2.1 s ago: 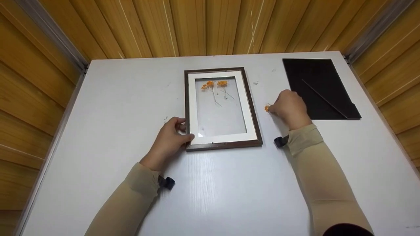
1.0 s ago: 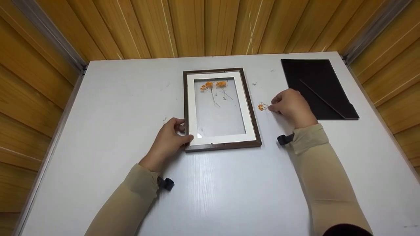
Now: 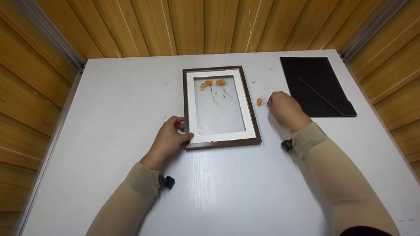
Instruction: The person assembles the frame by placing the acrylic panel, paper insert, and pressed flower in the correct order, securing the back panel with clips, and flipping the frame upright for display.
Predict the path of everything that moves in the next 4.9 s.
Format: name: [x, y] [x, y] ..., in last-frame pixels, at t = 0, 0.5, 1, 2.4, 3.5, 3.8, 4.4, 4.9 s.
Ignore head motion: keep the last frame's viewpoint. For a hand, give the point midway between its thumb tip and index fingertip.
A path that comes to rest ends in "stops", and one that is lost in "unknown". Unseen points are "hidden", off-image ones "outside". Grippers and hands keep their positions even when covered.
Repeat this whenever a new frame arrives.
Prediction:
small orange pressed flower sprig: [261, 102] [241, 98] [230, 105] [225, 108] stops
right hand: [274, 106] [255, 105] [243, 113] [283, 92] [283, 112] stops

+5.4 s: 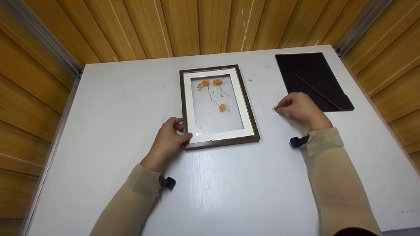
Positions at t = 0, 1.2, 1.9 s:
small pink pressed flower: [275, 109] [264, 101] hidden
right hand: [281, 112] [269, 103] unknown

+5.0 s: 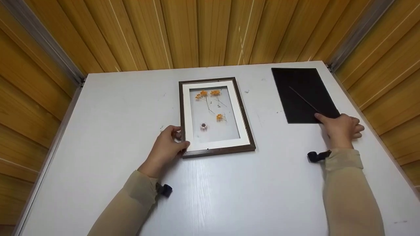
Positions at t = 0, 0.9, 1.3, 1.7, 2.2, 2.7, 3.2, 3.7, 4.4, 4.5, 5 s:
black back panel with stand: [306, 94] [304, 92] [300, 90] [300, 89] [301, 88] [301, 88] [302, 86] [303, 82] [295, 74] [292, 74] [291, 69]
right hand: [332, 119] [332, 111] [332, 109] [332, 108] [336, 108] [335, 107] [339, 103] [342, 102] [329, 101] [327, 101] [321, 99]

